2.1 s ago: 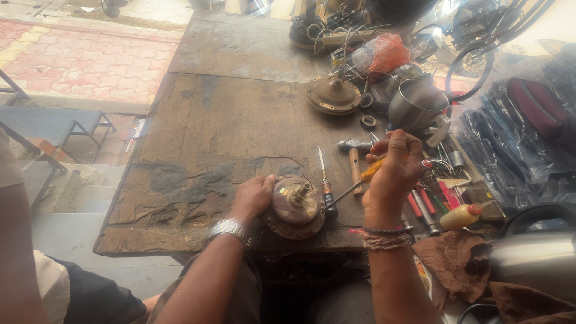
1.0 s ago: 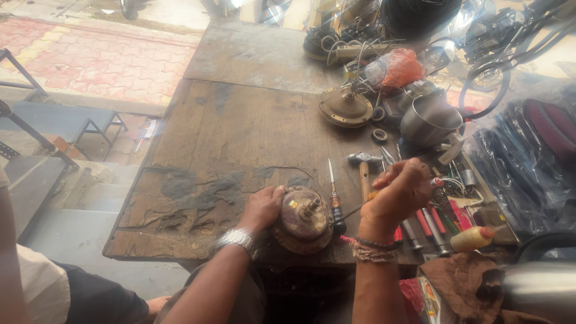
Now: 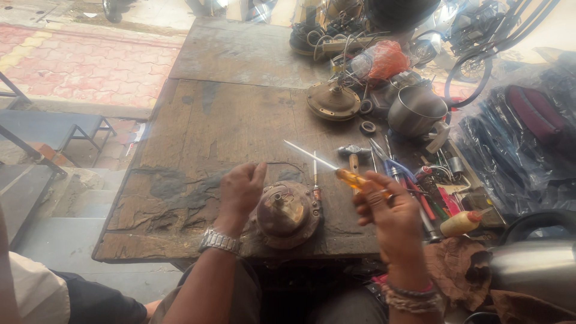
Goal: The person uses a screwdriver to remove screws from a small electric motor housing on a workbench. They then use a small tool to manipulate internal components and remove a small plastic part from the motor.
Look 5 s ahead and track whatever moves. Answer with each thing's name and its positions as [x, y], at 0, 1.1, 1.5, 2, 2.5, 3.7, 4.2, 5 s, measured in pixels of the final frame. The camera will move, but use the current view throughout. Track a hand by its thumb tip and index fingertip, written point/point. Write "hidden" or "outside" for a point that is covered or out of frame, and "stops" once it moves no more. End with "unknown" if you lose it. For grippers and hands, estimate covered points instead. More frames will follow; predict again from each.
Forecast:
round metal motor housing: [286, 215] [286, 215] [286, 215] [286, 215] [286, 215] [269, 224] stops
yellow-handled screwdriver: [349, 177] [362, 196] [355, 193] [328, 205] [347, 182] [346, 179] [343, 182] [329, 192]
left hand: [265, 169]/[267, 180] [292, 200]/[297, 190] [292, 200]/[297, 190] [307, 215]/[302, 221] [299, 198]/[303, 196] [276, 228]/[273, 190] stops
right hand: [367, 184]/[364, 175] [384, 204]/[385, 193] [378, 199]/[378, 186] [343, 193]/[347, 185] [362, 171]/[377, 151] [327, 179]/[357, 146] [321, 182]/[353, 150] [326, 178]/[342, 158]

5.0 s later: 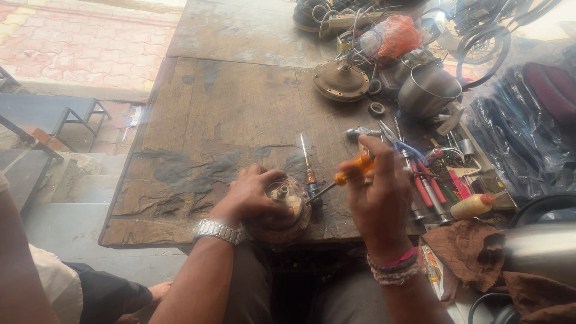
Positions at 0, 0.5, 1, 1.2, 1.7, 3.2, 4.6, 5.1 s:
yellow-handled screwdriver: [347, 175] [339, 177] [336, 170] [338, 166] [337, 163] [337, 160] [345, 203] [349, 208]
right hand: [344, 160]/[360, 139] [357, 131]/[358, 156] [352, 125]/[348, 144] [347, 139]/[343, 147] [354, 124]/[351, 119] [354, 114]/[348, 116] [370, 156]/[359, 171] [383, 171]/[367, 177]

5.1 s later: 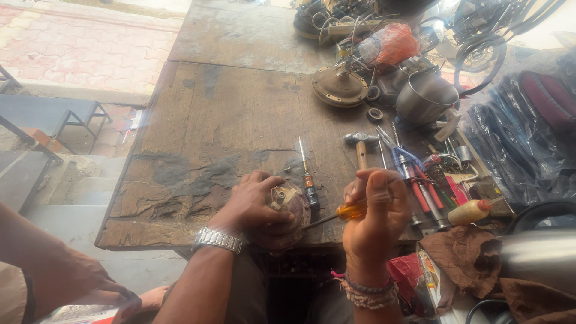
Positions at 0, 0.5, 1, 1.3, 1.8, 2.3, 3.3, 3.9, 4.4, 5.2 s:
yellow-handled screwdriver: [345, 212] [332, 207] [318, 200] [328, 208] [324, 204] [335, 199] [328, 200] [341, 211] [345, 206] [348, 194]
right hand: [378, 176]/[362, 182] [349, 174]/[341, 184] [342, 170]/[332, 188] [344, 164]/[339, 184] [346, 162]/[336, 167] [348, 158]/[347, 159] [348, 152]/[345, 149] [364, 162]/[356, 176] [373, 161]/[365, 176] [374, 157]/[377, 157]

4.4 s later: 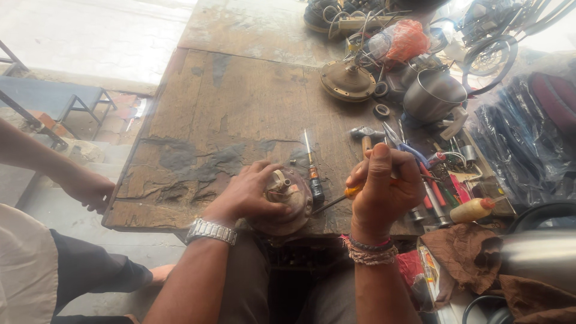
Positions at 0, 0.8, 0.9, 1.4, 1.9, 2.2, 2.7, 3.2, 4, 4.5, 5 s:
yellow-handled screwdriver: [352, 191] [352, 177] [353, 177] [339, 174] [328, 163] [313, 170] [316, 169] [327, 167] [332, 167] [342, 166] [342, 171]
right hand: [381, 147]/[372, 163] [382, 145]/[384, 146] [386, 146]/[389, 150] [376, 145]/[378, 149] [365, 138]/[356, 151] [352, 139]/[345, 162] [342, 132]/[335, 137] [351, 128]/[346, 127] [352, 128]/[344, 126] [356, 127]/[351, 126] [355, 126]/[348, 131]

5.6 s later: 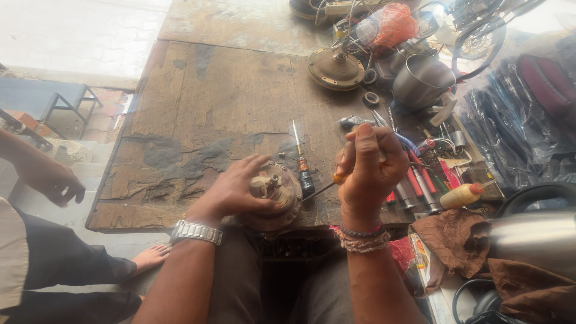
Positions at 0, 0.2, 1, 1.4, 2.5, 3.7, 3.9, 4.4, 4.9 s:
round metal motor housing: [271, 196] [273, 195] [269, 196] [268, 196] [264, 195] [292, 191] [311, 184] stops
yellow-handled screwdriver: [339, 178] [339, 179] [359, 189] [362, 164] [362, 164] [362, 164] [363, 167] [374, 187] [374, 187]
black-handled screwdriver: [302, 164] [302, 164] [302, 164] [302, 164] [302, 164] [334, 163] [335, 163] [355, 164] [355, 164]
left hand: [280, 206]/[270, 152] [279, 211]/[259, 159] [238, 203]/[216, 215] [238, 185]/[231, 186] [208, 167]/[204, 167] [297, 200]/[290, 161] [317, 191]/[309, 152] [312, 193]/[293, 132] [264, 146]/[237, 128]
right hand: [366, 126]/[356, 143] [366, 129]/[356, 146] [353, 215]/[349, 208] [317, 177]/[313, 168] [280, 157]/[283, 157] [337, 192]/[333, 180] [345, 194]/[340, 181] [316, 238]/[331, 169] [368, 228]/[386, 181]

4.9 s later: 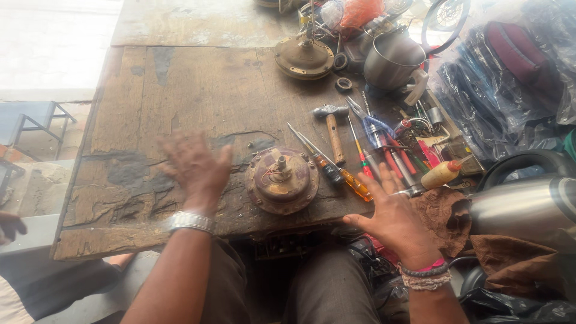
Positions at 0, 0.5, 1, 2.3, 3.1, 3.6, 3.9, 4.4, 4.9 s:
yellow-handled screwdriver: [347, 178] [347, 178] [352, 178] [358, 249] [351, 243] [353, 241] [343, 236] [357, 237] [356, 234]
left hand: [230, 149]/[200, 132] [283, 171]/[279, 150] [291, 179]/[284, 156] [291, 178]/[293, 149] [285, 176]/[292, 148] [285, 176]/[290, 156] [288, 178]/[291, 163] stops
right hand: [345, 221]/[360, 170] [317, 213]/[325, 188] [351, 197]/[360, 181] [357, 263]/[358, 244] [346, 257]/[353, 233] [363, 243]/[350, 228] [343, 251]/[348, 225] [346, 246]/[367, 219] [345, 243]/[363, 219]

